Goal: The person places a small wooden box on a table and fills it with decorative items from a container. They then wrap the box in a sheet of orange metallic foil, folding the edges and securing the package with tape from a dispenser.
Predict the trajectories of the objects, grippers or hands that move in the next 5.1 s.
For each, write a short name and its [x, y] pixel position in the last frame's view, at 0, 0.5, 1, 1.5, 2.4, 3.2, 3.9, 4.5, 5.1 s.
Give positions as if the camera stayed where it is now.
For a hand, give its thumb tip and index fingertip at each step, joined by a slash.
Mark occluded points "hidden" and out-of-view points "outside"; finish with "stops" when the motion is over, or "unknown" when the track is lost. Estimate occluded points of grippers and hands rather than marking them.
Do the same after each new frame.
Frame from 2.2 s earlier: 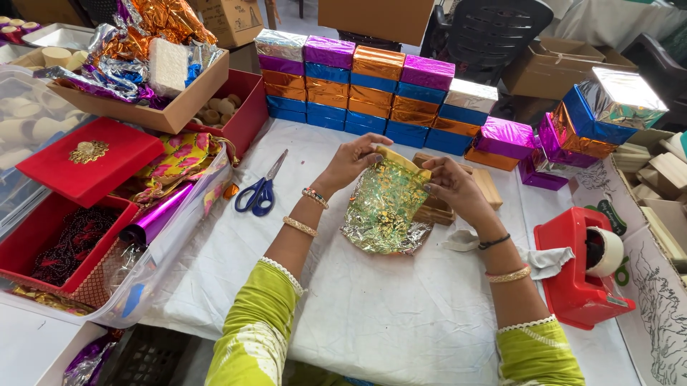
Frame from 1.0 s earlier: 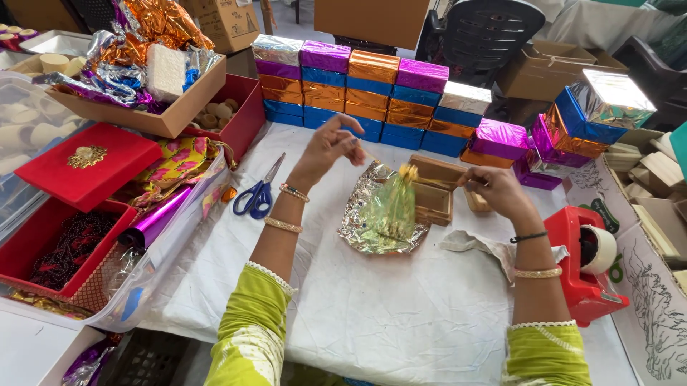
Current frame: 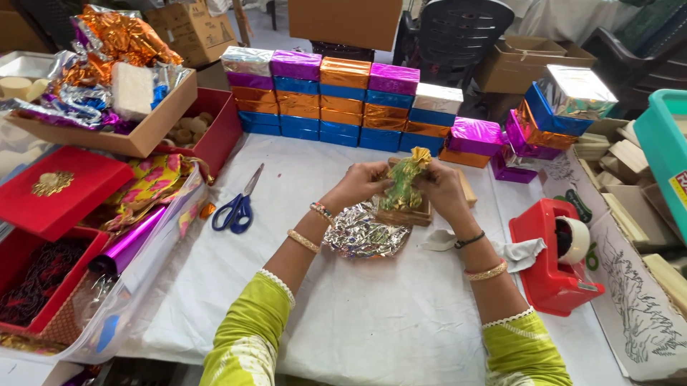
green and gold drawstring pouch: [405, 182] [415, 185] [415, 191] [414, 194] [420, 199] [422, 200] [407, 197] [403, 195] [404, 193]
left hand: [395, 182]/[393, 179] [403, 192]/[407, 173] [399, 200]/[414, 170] [408, 191]/[417, 180] [412, 217]/[414, 195] [410, 219]/[415, 200] [396, 211]/[392, 202] [393, 185]/[396, 181] [391, 188]/[393, 188]
right hand: [414, 178]/[410, 168] [417, 188]/[417, 173] [420, 192]/[418, 177] [417, 198]/[418, 193] [429, 187]/[430, 181] [421, 192]/[419, 182] [411, 198]/[413, 190] stops

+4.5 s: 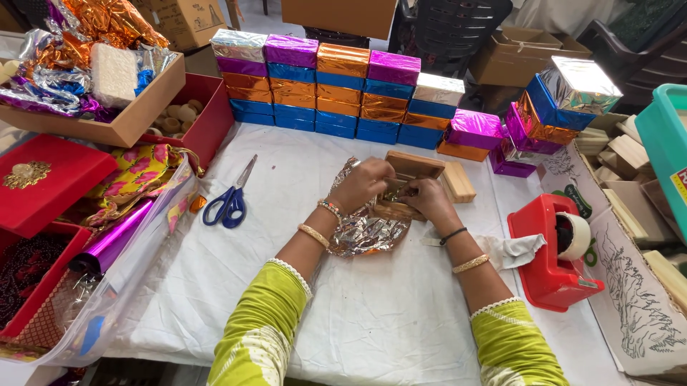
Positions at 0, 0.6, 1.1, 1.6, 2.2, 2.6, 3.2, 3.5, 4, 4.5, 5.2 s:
left hand: [387, 185]/[389, 180] [384, 187]/[386, 187] [385, 200]/[381, 199] [384, 179]/[386, 173] [389, 203]/[388, 196] [397, 201]/[393, 198] [388, 210]/[390, 202] [386, 184]/[389, 179] [379, 185]/[378, 186] [382, 189]/[380, 191] [395, 190]/[399, 148]
right hand: [403, 200]/[404, 192] [401, 197]/[404, 190] [401, 197]/[401, 182] [404, 197]/[397, 190] [425, 182]/[421, 178] [417, 194]/[418, 183] [407, 197]/[408, 184] [402, 195]/[411, 189] [402, 197]/[406, 189] [402, 196]/[406, 187] [402, 199]/[409, 178]

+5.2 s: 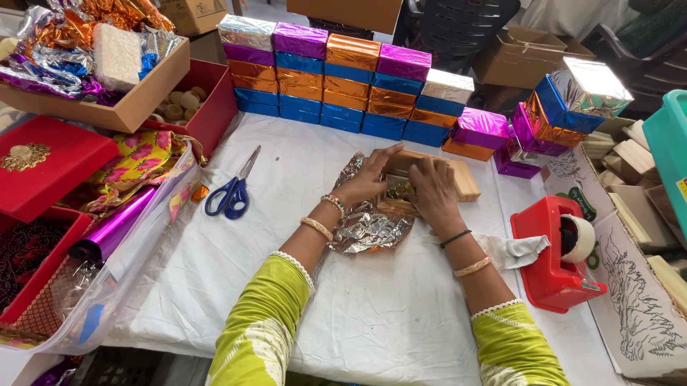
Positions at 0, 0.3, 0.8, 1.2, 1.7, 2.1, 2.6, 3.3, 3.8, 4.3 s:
green and gold drawstring pouch: [400, 190] [400, 190] [400, 190] [414, 193] [414, 196] hidden hidden hidden hidden hidden
small hinged wooden box: [408, 186] [408, 186] [410, 186] [412, 186] [411, 193] [402, 195] [402, 195] [407, 191] [401, 178] [383, 199]
left hand: [398, 187]/[405, 145] [389, 189]/[404, 143] [393, 190]/[387, 161] [404, 196]/[405, 187] [388, 204]/[389, 200] [377, 194]/[384, 178] [383, 208]/[392, 188] [355, 191]/[369, 175] [359, 180]/[363, 165] [356, 176]/[364, 160]
right hand: [405, 197]/[413, 177] [406, 189]/[409, 179] [414, 185]/[427, 164] [416, 183]/[424, 160] [425, 190]/[418, 171] [419, 217]/[413, 189] [421, 203]/[414, 189] [413, 217]/[417, 171] [400, 207]/[418, 160] [388, 228]/[391, 180]

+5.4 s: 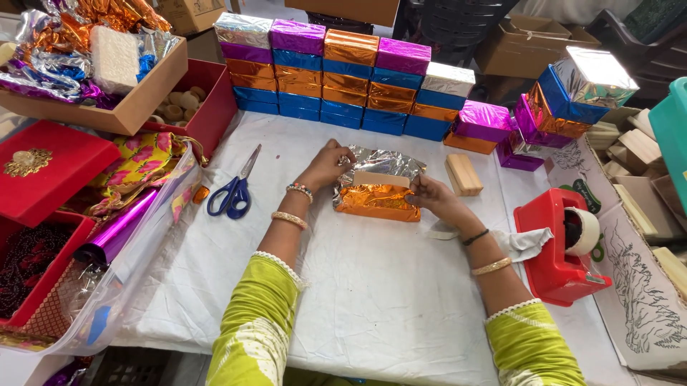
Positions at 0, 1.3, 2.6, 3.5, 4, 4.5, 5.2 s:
left hand: [352, 167]/[352, 161] [361, 188]/[353, 185] [348, 205]/[340, 203] [348, 204]/[347, 205] [356, 197]/[346, 196] [356, 192]/[349, 198] [355, 198]/[353, 198]
right hand: [408, 199]/[411, 193] [415, 181]/[412, 184] [377, 196]/[376, 186] [359, 188]/[367, 186] [378, 178]/[377, 169] [371, 180]/[374, 177] [361, 189]/[364, 188]

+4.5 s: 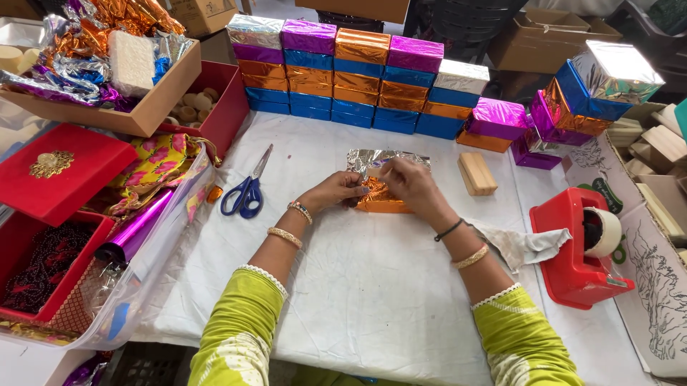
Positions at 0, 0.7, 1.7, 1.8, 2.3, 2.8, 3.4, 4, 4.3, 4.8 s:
orange and silver foil sheet: [389, 183] [392, 183] [393, 186] [394, 186] [393, 189] [395, 188] [395, 189] [397, 192] stops
left hand: [368, 188]/[361, 195] [367, 195]/[365, 195] [392, 187]/[397, 173] [391, 187]/[388, 173] [383, 183]/[376, 182] [388, 181]/[377, 178] [389, 183]/[379, 178] [390, 187]/[381, 181] [390, 190]/[385, 181] [389, 186]/[386, 177]
right hand: [383, 177]/[387, 174] [373, 186]/[376, 184] [412, 155]/[411, 158] [418, 152]/[416, 155] [423, 161]/[427, 161] [415, 160]/[416, 160] [406, 175]/[404, 172] [422, 165]/[422, 166] [420, 166]/[419, 169] [407, 172]/[409, 168]

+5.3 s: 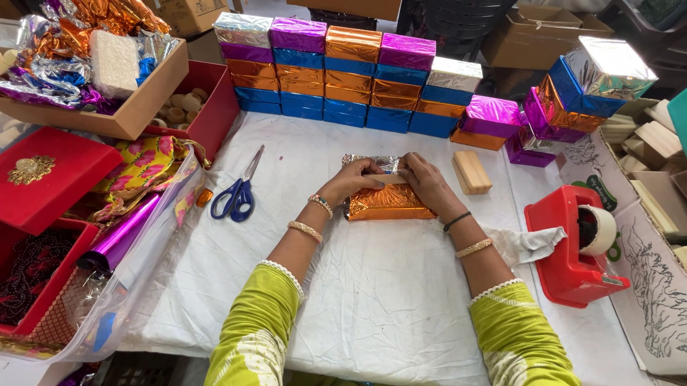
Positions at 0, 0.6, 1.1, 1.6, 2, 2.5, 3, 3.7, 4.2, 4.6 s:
left hand: [383, 186]/[382, 174] [380, 184]/[381, 174] [380, 184]/[381, 173] [380, 184]/[382, 176] [370, 157]/[367, 145] [370, 166]/[374, 164] [373, 187]/[386, 181] [376, 189]/[387, 185] stops
right hand: [399, 168]/[404, 168] [396, 183]/[393, 183] [399, 189]/[394, 183] [412, 162]/[412, 157] [391, 195]/[388, 186] [388, 186]/[389, 174] [388, 191]/[384, 164] [421, 174]/[420, 171] [423, 172]/[419, 166] [413, 197]/[419, 191]

